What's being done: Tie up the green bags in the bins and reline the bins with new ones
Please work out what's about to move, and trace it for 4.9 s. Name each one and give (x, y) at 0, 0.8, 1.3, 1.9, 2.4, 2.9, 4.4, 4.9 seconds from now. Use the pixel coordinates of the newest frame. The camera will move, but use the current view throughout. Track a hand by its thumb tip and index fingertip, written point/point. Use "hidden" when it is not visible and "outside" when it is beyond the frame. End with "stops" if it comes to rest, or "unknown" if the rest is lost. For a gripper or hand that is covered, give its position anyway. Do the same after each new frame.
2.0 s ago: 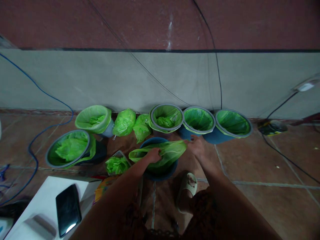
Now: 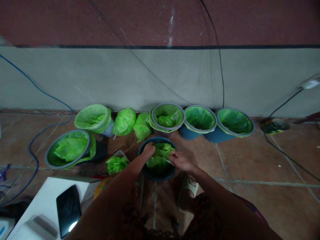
left hand: (153, 148)/(155, 145) (154, 159)/(153, 155) (151, 149)/(151, 148) (148, 149)/(148, 148) (157, 149)/(153, 150) (157, 150)/(154, 147) (165, 142)/(166, 149) (164, 148)/(165, 150)
right hand: (169, 157)/(171, 161) (170, 157)/(170, 160) (165, 148)/(166, 151) (165, 151)/(163, 150) (163, 148)/(161, 143) (165, 138)/(163, 138) (167, 148)/(167, 143) (168, 152)/(166, 153)

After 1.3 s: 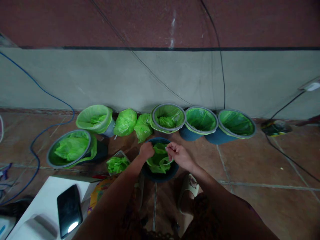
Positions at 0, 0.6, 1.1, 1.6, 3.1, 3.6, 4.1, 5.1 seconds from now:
left hand: (152, 149)/(152, 149) (148, 150)/(148, 149) (158, 149)/(154, 151) (158, 150)/(154, 148) (166, 143)/(167, 150) (164, 149)/(166, 151) (165, 145)/(168, 147) (157, 142)/(158, 145)
right hand: (166, 149)/(167, 152) (166, 152)/(164, 150) (164, 149)/(162, 144) (166, 139)/(163, 139) (168, 149)/(168, 144) (169, 153)/(167, 154) (164, 146)/(163, 144) unknown

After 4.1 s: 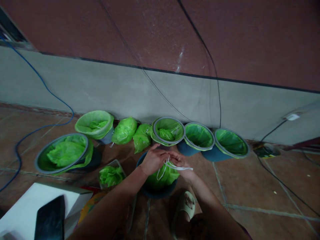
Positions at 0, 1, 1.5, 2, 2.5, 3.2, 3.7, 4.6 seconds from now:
left hand: (167, 158)/(170, 160) (159, 154)/(159, 157) (171, 156)/(168, 159) (174, 159)/(171, 163) (169, 157)/(166, 157) (169, 162)/(169, 159) (168, 158)/(174, 158) (166, 160)/(168, 162)

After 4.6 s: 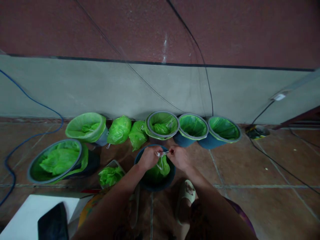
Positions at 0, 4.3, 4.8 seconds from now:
green bag with white drawstring: (158, 169) (131, 128) (131, 128)
empty green plastic bag: hidden (148, 145) (190, 194)
left hand: (161, 154)/(163, 156) (108, 159)/(111, 160) (179, 187)/(180, 194)
right hand: (169, 154)/(169, 156) (154, 150)/(156, 141) (180, 218)/(167, 212)

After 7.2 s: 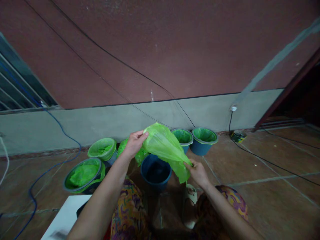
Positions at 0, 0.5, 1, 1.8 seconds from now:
empty green plastic bag: (166, 147) (176, 141) (180, 139) (203, 151)
left hand: (151, 133)/(152, 136) (146, 137)/(147, 141) (175, 170)/(183, 165) unknown
right hand: (184, 162)/(182, 164) (220, 148)/(219, 147) (175, 147)/(181, 139) (191, 175)/(188, 180)

